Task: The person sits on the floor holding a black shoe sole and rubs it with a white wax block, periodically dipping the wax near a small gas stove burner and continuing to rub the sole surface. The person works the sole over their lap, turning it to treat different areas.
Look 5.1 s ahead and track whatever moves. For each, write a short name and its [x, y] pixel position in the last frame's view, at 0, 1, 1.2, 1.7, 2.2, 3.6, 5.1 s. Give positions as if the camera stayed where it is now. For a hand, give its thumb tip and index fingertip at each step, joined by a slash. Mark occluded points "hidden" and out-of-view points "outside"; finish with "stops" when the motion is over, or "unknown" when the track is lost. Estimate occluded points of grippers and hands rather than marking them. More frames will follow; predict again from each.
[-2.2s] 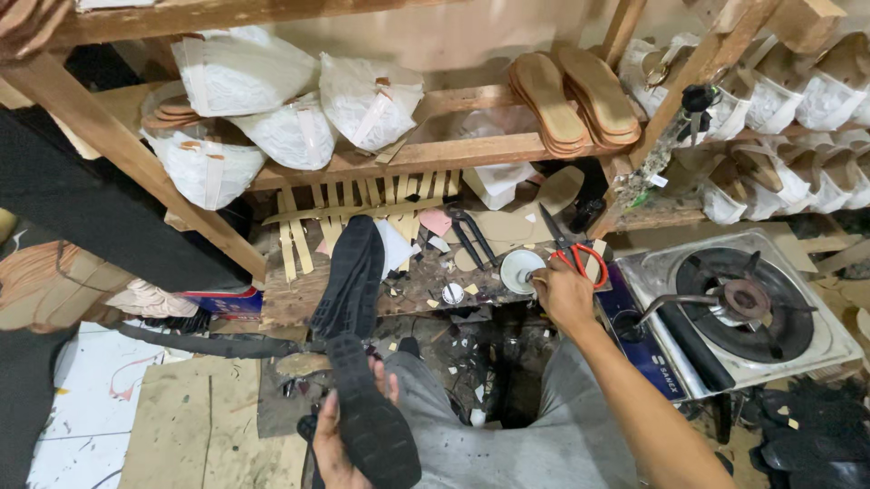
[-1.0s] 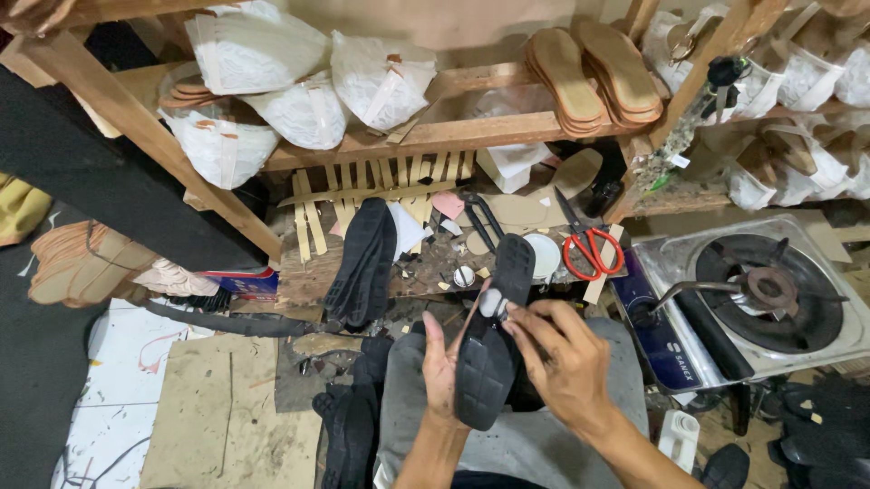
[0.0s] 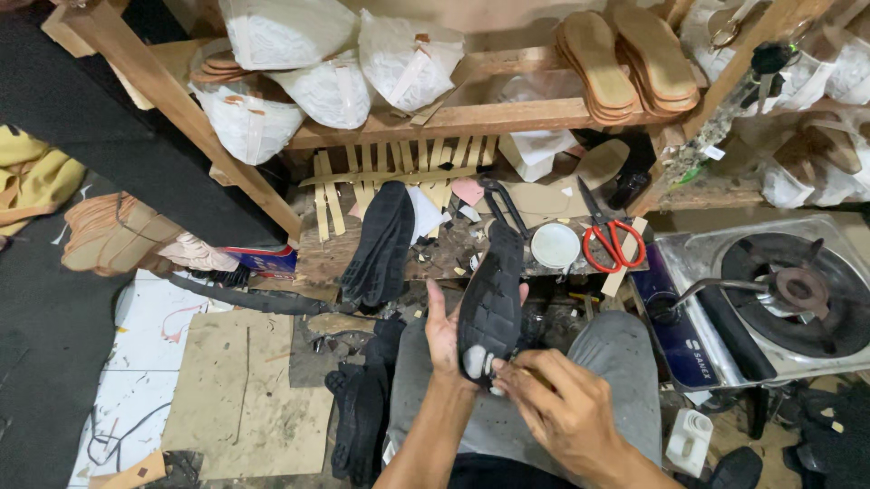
white-tipped applicator with wooden handle: [484, 364] [516, 326] [508, 337] [567, 253] [531, 284] [529, 262] [491, 373]
black rubber shoe sole: [492, 304] [477, 299] [476, 299] [436, 337] [471, 349] [474, 364] [465, 324]
left hand: [428, 282]/[496, 263] [414, 276]/[488, 261] [411, 278]/[489, 266] [407, 302]/[443, 262] [441, 315]/[486, 265] [413, 309]/[495, 280] [423, 289]/[480, 271]
right hand: [497, 386]/[498, 369] [524, 356]/[527, 335] [527, 355]/[527, 339] [560, 254]/[563, 246] [552, 302]/[553, 284] [545, 288]/[548, 268] [504, 384]/[504, 364]

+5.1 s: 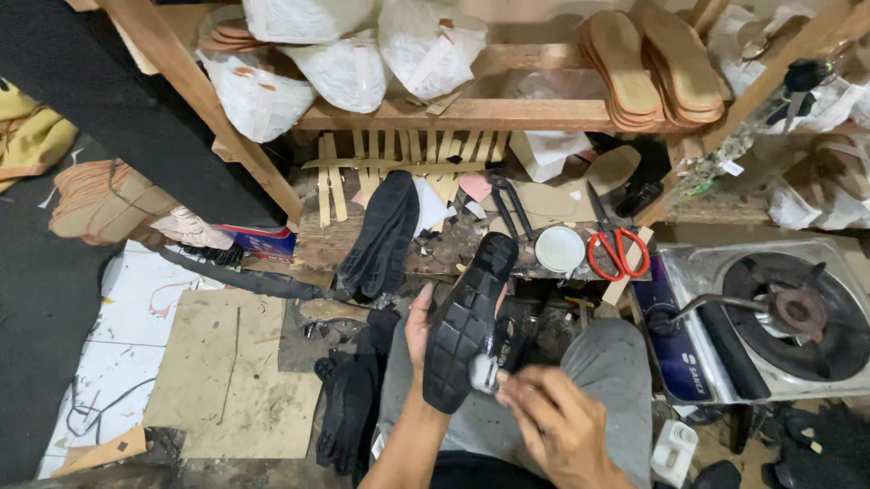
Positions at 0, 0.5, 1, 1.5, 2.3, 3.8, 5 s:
white-tipped applicator with wooden handle: [491, 375] [474, 394] [467, 395] [515, 301] [548, 269] [596, 392] [569, 253]
black rubber shoe sole: [466, 323] [472, 310] [479, 299] [496, 313] [490, 338] outside hidden
black rubber shoe sole: [381, 234] [381, 234] [381, 234] [381, 234] [381, 234] [381, 234] [345, 361]
left hand: [425, 284]/[485, 270] [436, 276]/[486, 258] [432, 272]/[494, 257] [442, 283]/[506, 266] [422, 308]/[500, 299] [623, 435]/[648, 423] [293, 327]/[288, 312]
right hand: [503, 387]/[505, 368] [488, 414]/[491, 397] [487, 408]/[489, 393] [520, 328]/[524, 316] [570, 294]/[571, 277] [610, 426]/[620, 403] [563, 255]/[564, 246]

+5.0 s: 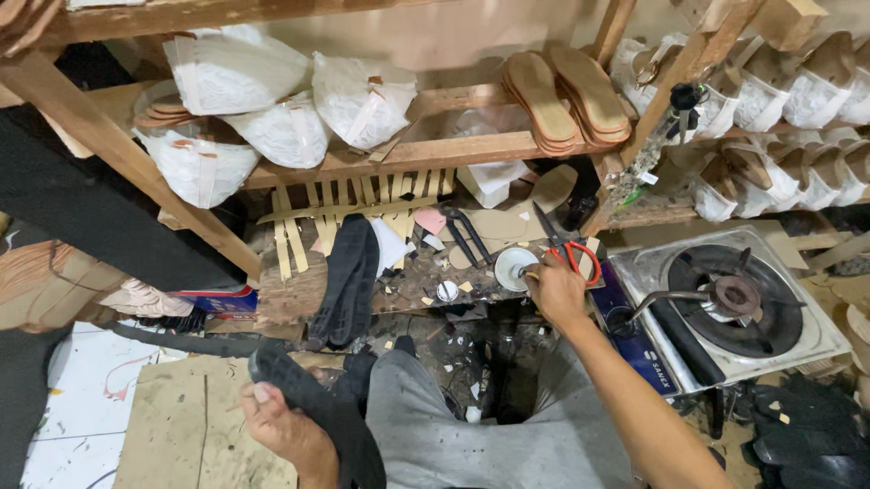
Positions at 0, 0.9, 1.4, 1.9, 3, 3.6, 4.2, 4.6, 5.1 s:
white-tipped applicator with wooden handle: [526, 272] [472, 343] [470, 340] [449, 402] [482, 363] [532, 269] [496, 303] [474, 335] [469, 342]
black rubber shoe sole: [319, 414] [471, 345] [476, 338] [466, 324] [448, 329] [425, 364] [441, 385] [455, 383] [453, 396]
left hand: [260, 389]/[254, 373] [423, 331]/[468, 298] [411, 321]/[472, 290] [404, 315]/[463, 284] [392, 306]/[454, 281] [384, 329]/[425, 298] [394, 324]/[448, 293] [401, 315]/[466, 283] [401, 329]/[471, 299]
right hand: [521, 274]/[521, 265] [488, 356]/[487, 337] [484, 365]/[486, 346] [467, 415]/[466, 394] [496, 387]/[498, 369] [532, 272]/[536, 262] [511, 317]/[511, 302] [491, 360]/[489, 343] [486, 349]/[488, 334]

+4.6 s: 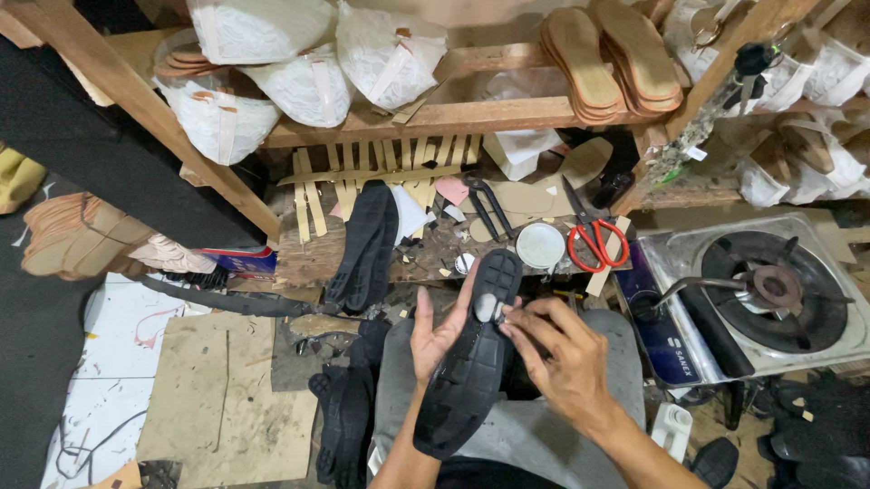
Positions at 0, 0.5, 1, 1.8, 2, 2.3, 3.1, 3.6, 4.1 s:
white-tipped applicator with wooden handle: [492, 310] [486, 316] [517, 264] [506, 315] [506, 308] [516, 306] [499, 284] [465, 367] [484, 319]
black rubber shoe sole: [469, 356] [467, 369] [468, 371] [453, 365] [454, 362] [436, 361] [461, 312] [457, 302] [464, 308]
left hand: [418, 285]/[487, 257] [418, 299]/[491, 274] [415, 304]/[488, 279] [398, 302]/[473, 275] [398, 300]/[475, 274] [405, 307]/[453, 286] [420, 295]/[467, 273] [415, 287]/[458, 262] [415, 287]/[468, 260]
right hand: [508, 337]/[507, 319] [504, 325]/[506, 310] [528, 285]/[530, 268] [523, 334]/[525, 315] [522, 332]/[526, 311] [532, 320]/[533, 302] [511, 305]/[511, 288] [489, 360]/[487, 344] [489, 343]/[488, 327]

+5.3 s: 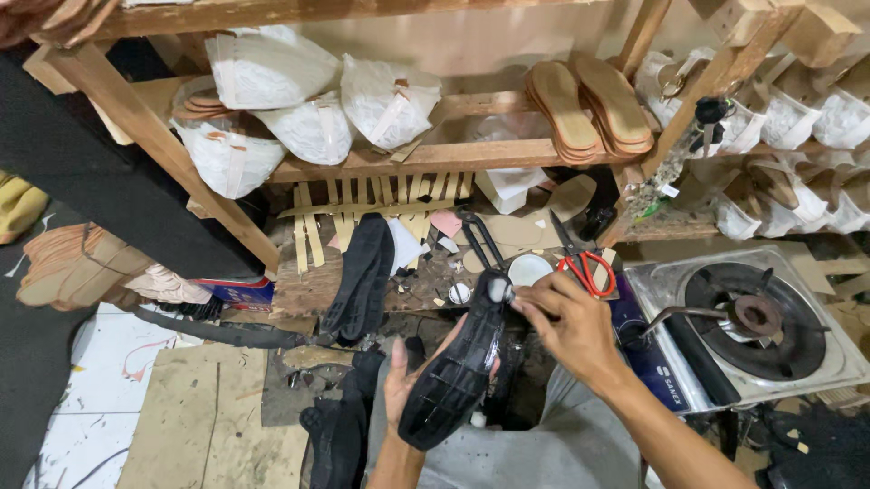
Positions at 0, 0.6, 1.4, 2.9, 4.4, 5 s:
white-tipped applicator with wooden handle: [506, 292] [460, 375] [531, 408] [530, 272] [456, 364] [466, 348]
black rubber shoe sole: [457, 363] [459, 336] hidden hidden hidden hidden
black rubber shoe sole: [360, 277] [360, 277] [360, 277] [445, 348] [457, 313] [439, 301]
left hand: [394, 337]/[470, 321] [406, 320]/[459, 295] [561, 376]/[569, 355] [419, 328]/[441, 314] [436, 292]/[456, 273] [410, 286]/[441, 268]
right hand: [519, 305]/[518, 291] [477, 387]/[476, 373] [547, 434]/[550, 408] [530, 278]/[536, 268] [468, 383]/[468, 366] [479, 370]/[480, 358]

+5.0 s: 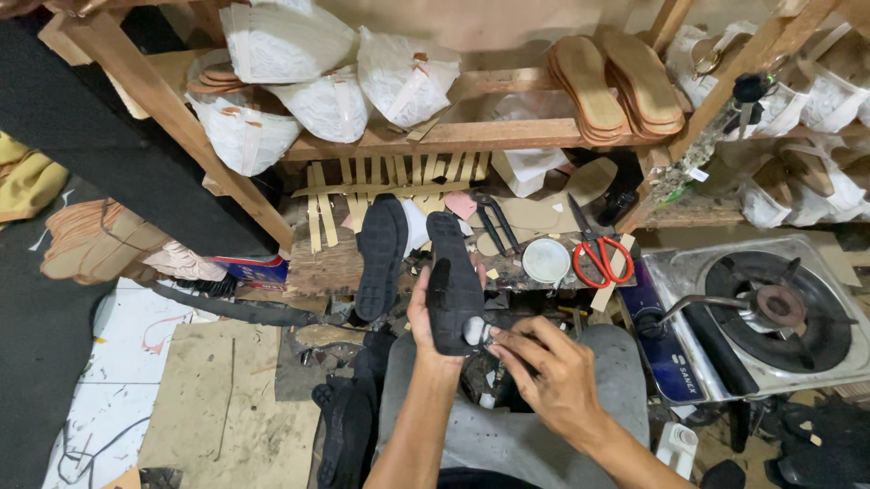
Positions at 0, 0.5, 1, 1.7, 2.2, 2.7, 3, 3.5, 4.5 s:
white-tipped applicator with wooden handle: [481, 331] [495, 325] [504, 322] [555, 266] [496, 312] [485, 326] [496, 299] [514, 256] [506, 348]
black rubber shoe sole: [453, 284] [463, 291] [466, 307] [452, 370] [477, 348] [472, 354] [474, 361] [477, 360] [460, 344]
left hand: [424, 268]/[456, 251] [434, 274]/[475, 255] [441, 286]/[474, 273] [441, 339]/[459, 287] [437, 292]/[489, 267] [431, 297]/[485, 267] [434, 302]/[488, 274] [437, 301]/[491, 270] [420, 292]/[471, 267]
right hand: [493, 354]/[495, 341] [507, 356]/[507, 337] [522, 337]/[523, 321] [553, 264]/[557, 258] [508, 339]/[507, 319] [504, 336]/[504, 318] [515, 308]/[515, 291] [531, 273]/[533, 257] [521, 367]/[521, 350]

